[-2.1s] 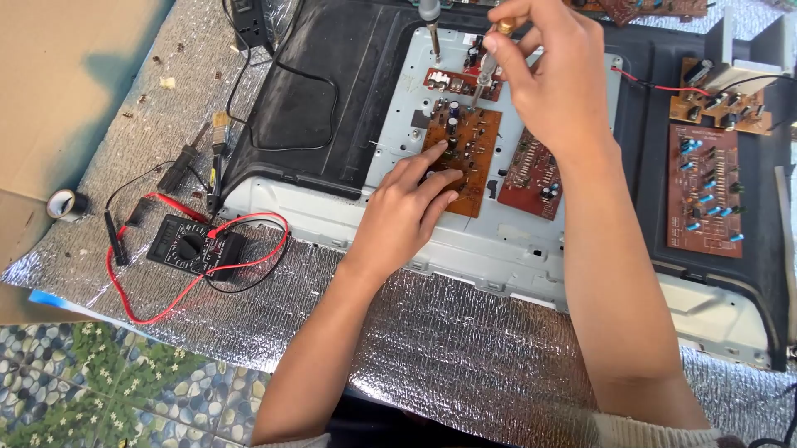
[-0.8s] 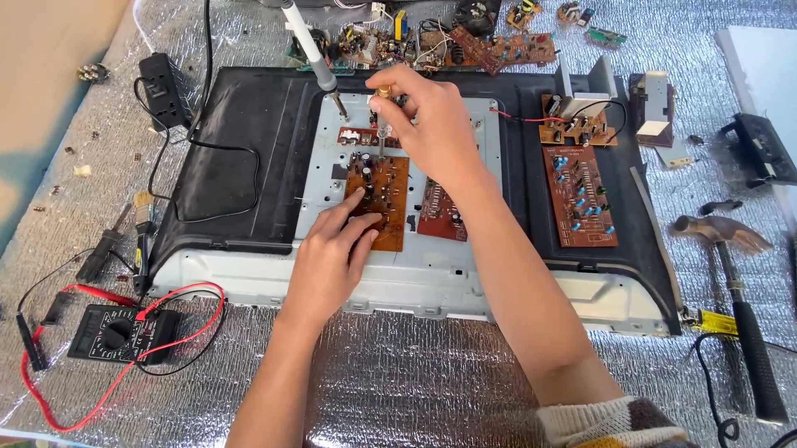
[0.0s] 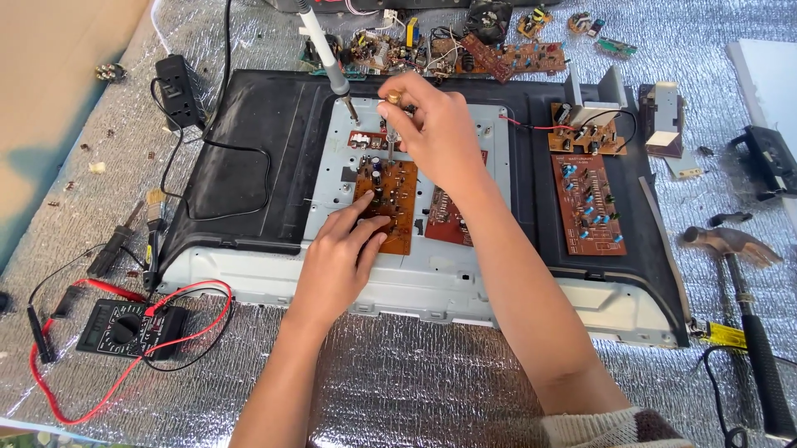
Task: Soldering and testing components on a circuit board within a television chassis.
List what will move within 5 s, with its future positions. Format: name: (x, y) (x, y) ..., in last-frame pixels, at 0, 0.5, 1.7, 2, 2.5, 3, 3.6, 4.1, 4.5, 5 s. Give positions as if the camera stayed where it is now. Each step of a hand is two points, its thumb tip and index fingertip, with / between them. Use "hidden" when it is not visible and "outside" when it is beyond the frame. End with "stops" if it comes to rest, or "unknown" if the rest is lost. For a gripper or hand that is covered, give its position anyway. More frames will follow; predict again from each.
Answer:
right hand: (381, 105)/(383, 102) (379, 106)/(378, 103) (385, 102)/(372, 87) (382, 113)/(392, 94) (387, 116)/(388, 103) (386, 130)/(403, 115) (390, 103)/(400, 94) (401, 108)/(409, 99) (391, 108)/(384, 98) (381, 112)/(386, 99)

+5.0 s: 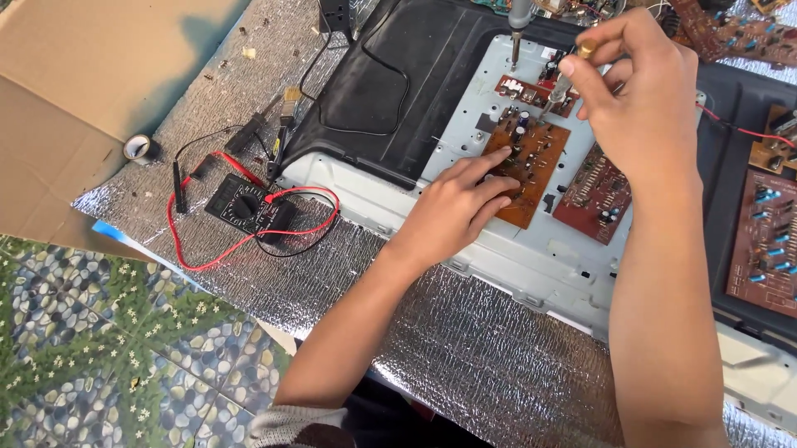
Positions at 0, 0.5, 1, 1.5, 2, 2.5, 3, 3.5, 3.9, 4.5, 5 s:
right hand: (570, 58)/(585, 43) (567, 51)/(565, 36) (578, 50)/(582, 46) (569, 59)/(575, 48) (552, 71)/(597, 74) (559, 59)/(590, 20) (577, 52)/(575, 35) (576, 52)/(571, 32) (583, 48)/(576, 25) (572, 52)/(575, 40) (572, 55)/(576, 37)

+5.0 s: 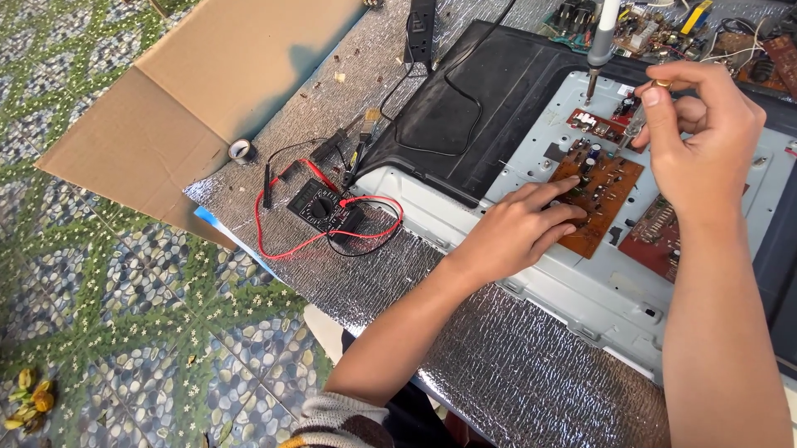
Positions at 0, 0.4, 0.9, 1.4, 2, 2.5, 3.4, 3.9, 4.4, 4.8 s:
clear tester screwdriver with gold cap: (636, 121) (636, 122) (636, 121) (636, 121) (642, 118) (643, 121) (651, 129) (643, 125) (634, 124) (640, 120)
left hand: (572, 231)/(582, 215) (572, 230)/(582, 214) (571, 230)/(580, 216) (571, 229)/(582, 214) (572, 229)/(582, 215) (572, 230)/(583, 214) (583, 224)/(587, 158) unknown
right hand: (651, 89)/(657, 73) (649, 89)/(655, 73) (650, 90)/(655, 72) (648, 86)/(649, 77) (669, 82)/(660, 70) (656, 86)/(662, 74) (681, 81)/(677, 83) (679, 78)/(677, 83) (669, 75)/(668, 81) (664, 73)/(663, 77)

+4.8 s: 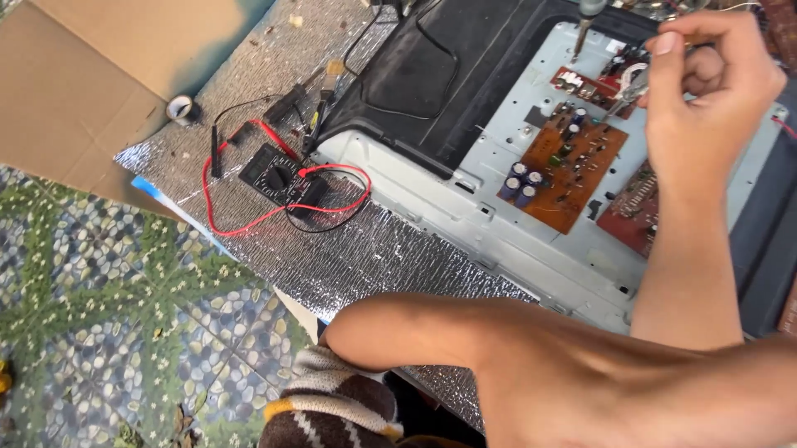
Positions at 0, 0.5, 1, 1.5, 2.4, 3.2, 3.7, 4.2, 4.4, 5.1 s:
clear tester screwdriver with gold cap: (635, 86) (629, 88) (646, 86) (641, 90) (641, 94) (650, 93) (645, 90) (645, 88) (647, 77) (646, 81)
left hand: (387, 356)/(585, 401) (486, 253)/(406, 268) outside/(589, 334) outside/(687, 321) outside outside outside (585, 158)/(566, 126) (599, 204)/(572, 151) (559, 200)/(539, 169)
right hand: (668, 30)/(666, 34) (622, 53)/(621, 55) (673, 32)/(667, 40) (672, 35)/(665, 41) (681, 37)/(672, 41) (679, 41)/(673, 47) (686, 32)/(672, 35) (664, 43)/(701, 28) (681, 41)/(668, 22) (685, 48)/(682, 35)

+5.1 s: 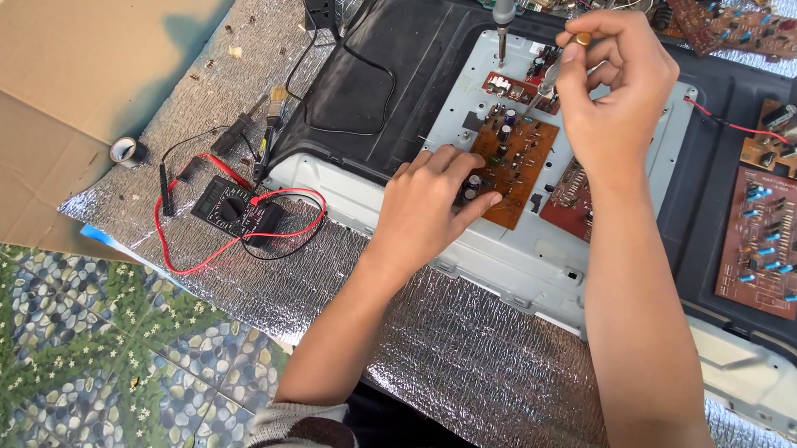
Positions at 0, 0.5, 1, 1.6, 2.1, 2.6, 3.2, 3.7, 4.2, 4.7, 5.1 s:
clear tester screwdriver with gold cap: (552, 78) (549, 84) (555, 85) (539, 87) (543, 89) (548, 87) (543, 88) (550, 93) (552, 82) (564, 47) (579, 59)
right hand: (579, 46)/(573, 35) (580, 51)/(562, 43) (585, 57)/(565, 46) (540, 49)/(564, 32) (549, 35)/(570, 49) (556, 40)/(569, 40) (548, 41)/(557, 38) (556, 37)/(580, 50) (565, 34)/(562, 29) (592, 26)/(597, 5) (607, 20)/outside

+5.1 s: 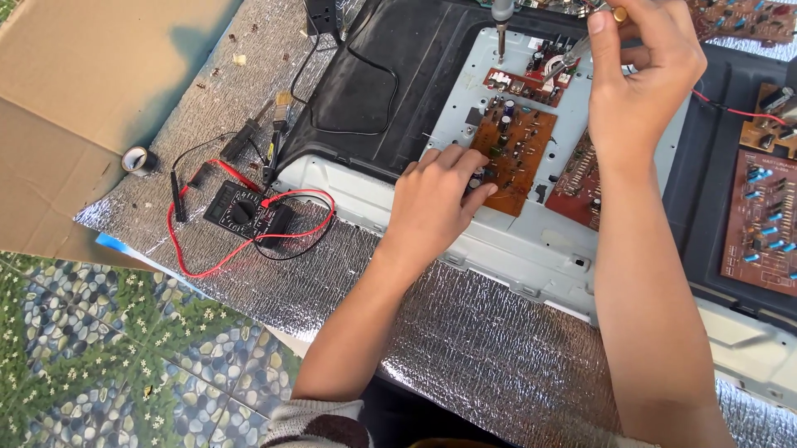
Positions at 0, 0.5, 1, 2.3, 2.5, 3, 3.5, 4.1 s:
right hand: (603, 11)/outside (584, 20)/(585, 3) (601, 19)/outside (606, 21)/outside (603, 23)/outside (602, 23)/outside (600, 27)/outside (597, 30)/(593, 0)

